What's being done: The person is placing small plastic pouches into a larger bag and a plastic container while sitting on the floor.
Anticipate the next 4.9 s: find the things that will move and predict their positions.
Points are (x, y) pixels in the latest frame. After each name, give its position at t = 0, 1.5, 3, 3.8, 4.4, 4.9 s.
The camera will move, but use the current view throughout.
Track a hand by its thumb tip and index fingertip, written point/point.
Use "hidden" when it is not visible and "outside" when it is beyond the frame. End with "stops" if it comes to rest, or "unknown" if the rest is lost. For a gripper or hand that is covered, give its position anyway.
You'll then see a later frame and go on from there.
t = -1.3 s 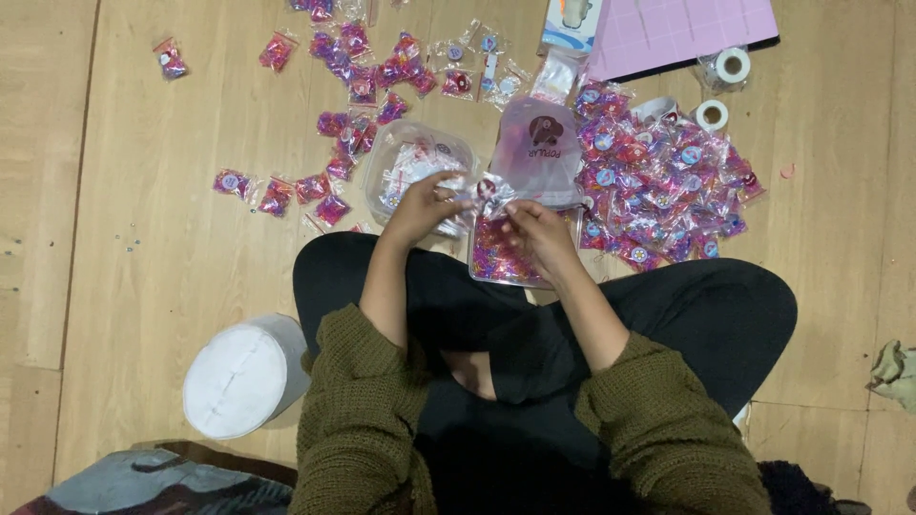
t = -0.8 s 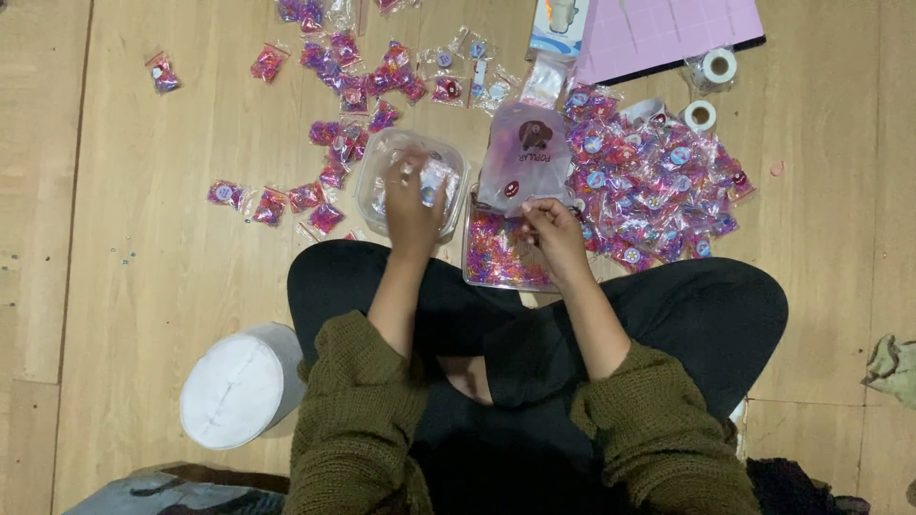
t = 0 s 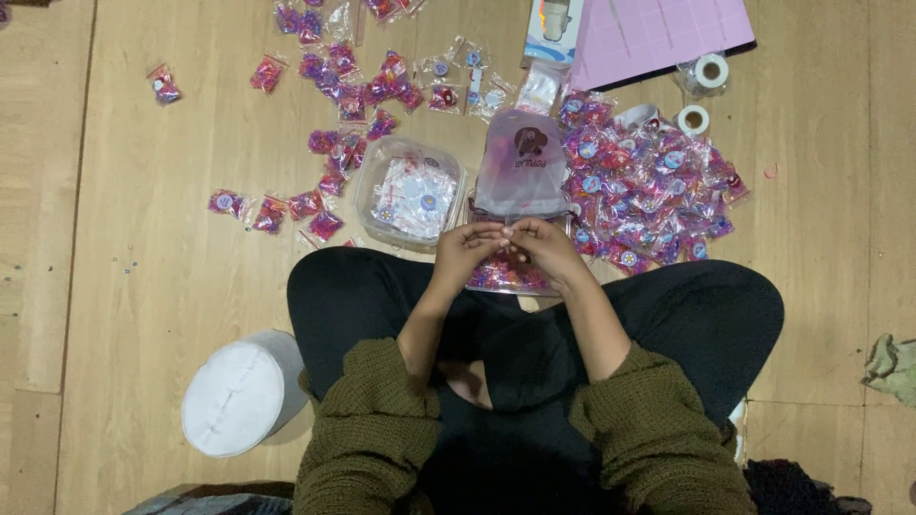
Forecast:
left hand: (507, 245)/(501, 223) (501, 235)/(500, 224) (525, 259)/(519, 230) (515, 253)/(505, 222) (511, 250)/(502, 222) (517, 256)/(516, 227)
right hand: (509, 237)/(509, 235) (518, 241)/(508, 235) (516, 243)/(510, 241) (522, 245)/(524, 231) (528, 242)/(526, 233) (520, 242)/(511, 231)

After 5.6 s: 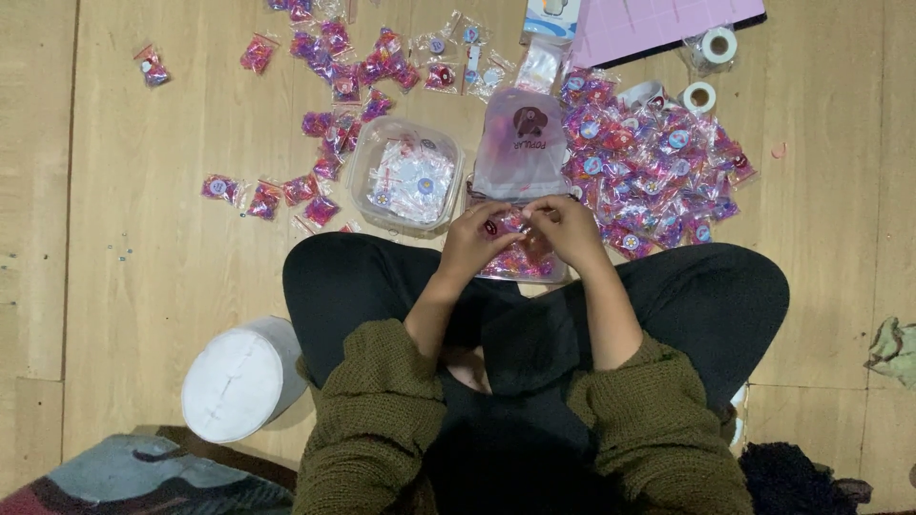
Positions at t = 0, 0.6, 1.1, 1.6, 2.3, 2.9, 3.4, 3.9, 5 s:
left hand: (521, 239)/(511, 210) (520, 238)/(510, 204) (513, 234)/(514, 211) (489, 230)/(503, 216) (493, 231)/(500, 215) (491, 233)/(500, 217) (507, 259)/(514, 213) (521, 255)/(515, 221) (513, 242)/(504, 208)
right hand: (530, 216)/(524, 210) (520, 218)/(523, 207) (501, 234)/(497, 237) (521, 224)/(518, 219) (501, 271)/(506, 249) (497, 270)/(504, 251) (514, 236)/(519, 225) (521, 238)/(506, 236) (513, 257)/(516, 257)

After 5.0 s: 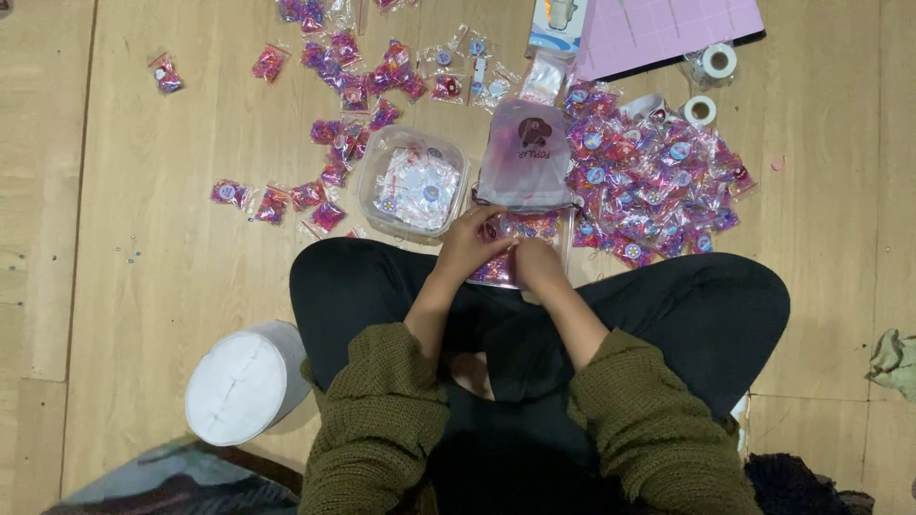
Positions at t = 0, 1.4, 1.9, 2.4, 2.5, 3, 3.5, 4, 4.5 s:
small clear zip pouch with red sticker: (492, 230) (503, 239) (500, 232) (502, 228) (506, 224) (511, 223) (500, 223) (500, 220) (501, 233)
left hand: (515, 245)/(507, 212) (517, 254)/(519, 222) (519, 247)/(513, 216) (522, 242)/(508, 205) (512, 233)/(506, 214) (508, 229)/(506, 214) (504, 219)/(508, 215) (499, 215)/(500, 206) (525, 244)/(498, 186)
right hand: (515, 261)/(517, 261) (516, 241)/(515, 232) (522, 221)/(516, 227) (518, 222)/(513, 229) (523, 218)/(519, 225) (536, 218)/(532, 225) (505, 230)/(504, 248) (518, 235)/(521, 220) (521, 224)/(519, 221)

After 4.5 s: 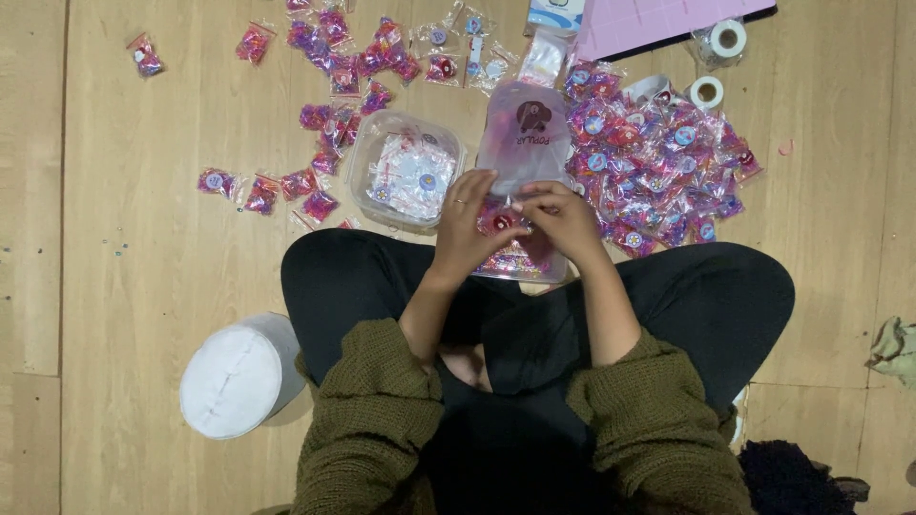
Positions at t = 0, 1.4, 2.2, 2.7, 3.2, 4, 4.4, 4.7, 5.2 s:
small clear zip pouch with red sticker: (501, 222) (494, 219) (480, 217) (479, 216) (483, 214) (499, 215) stops
left hand: (526, 234)/(498, 173) (512, 221)/(506, 197) (504, 217)/(493, 192) (503, 219)/(494, 193) (506, 223)/(491, 190) (514, 230)/(510, 197) stops
right hand: (521, 212)/(519, 209) (498, 211)/(509, 216) (484, 256)/(495, 233) (473, 254)/(482, 231) (495, 239)/(502, 235) (518, 218)/(517, 208) (526, 216)/(521, 200) (530, 223)/(516, 215) (532, 219)/(510, 212)

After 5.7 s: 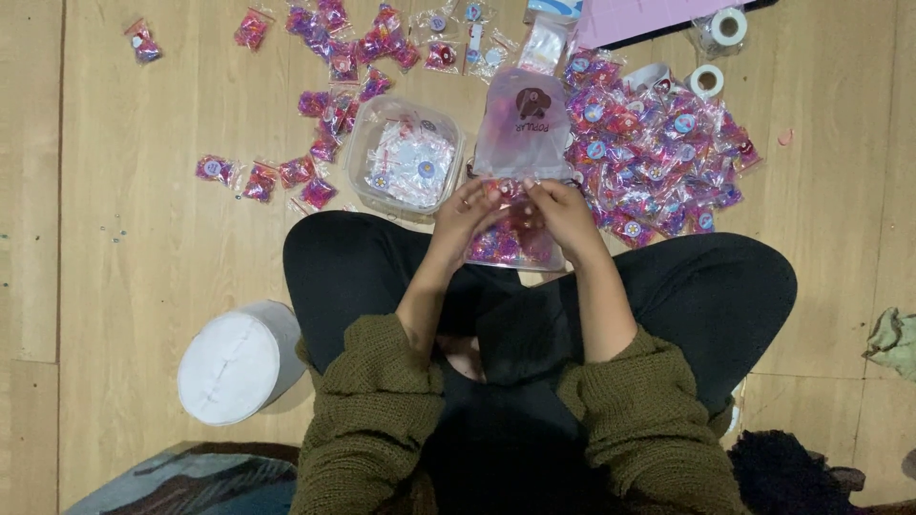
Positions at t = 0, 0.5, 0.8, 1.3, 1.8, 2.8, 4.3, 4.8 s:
small clear zip pouch with red sticker: (502, 193) (499, 196) (500, 194) (494, 207) (490, 210) (498, 209) (511, 207) (520, 211)
left hand: (497, 195)/(488, 178) (494, 192)/(494, 180) (492, 192)/(489, 178) (517, 223)/(504, 181) (514, 217)/(500, 188) (517, 219)/(505, 189) (518, 210)/(515, 194) (516, 216)/(509, 200)
right hand: (528, 183)/(523, 202) (520, 197)/(521, 196) (518, 195)/(518, 194) (509, 209)/(511, 206) (540, 207)/(539, 201) (540, 209)/(544, 197) (534, 197)/(532, 191) (537, 203)/(542, 192)

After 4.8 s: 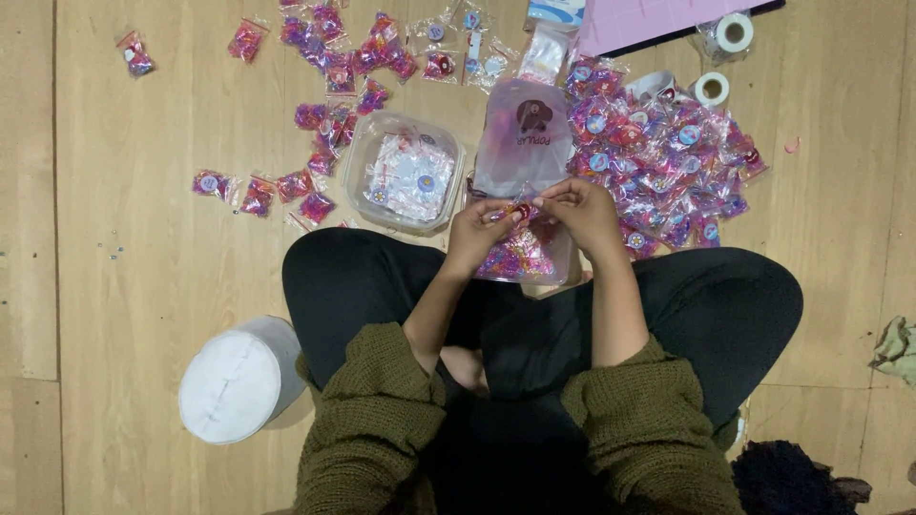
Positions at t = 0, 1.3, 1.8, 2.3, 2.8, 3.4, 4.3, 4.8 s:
small clear zip pouch with red sticker: (521, 212) (683, 134) stops
small clear zip pouch with pale sticker: hidden hidden hidden hidden (403, 169) (409, 165) (506, 229) (510, 230)
left hand: (518, 217)/(510, 200) (448, 141)/(413, 125) (432, 145)/(423, 134) (418, 151)/(389, 132) (435, 201)/(409, 174) (411, 170)/(410, 150) (504, 230)/(501, 217) (511, 229)/(512, 212)
right hand: (539, 204)/(544, 192) (709, 163)/(715, 159) (710, 162)/(713, 156) (701, 160)/(704, 151) (701, 160)/(702, 153) (651, 156)/(657, 152) (507, 237)/(507, 230) (514, 228)/(519, 220)

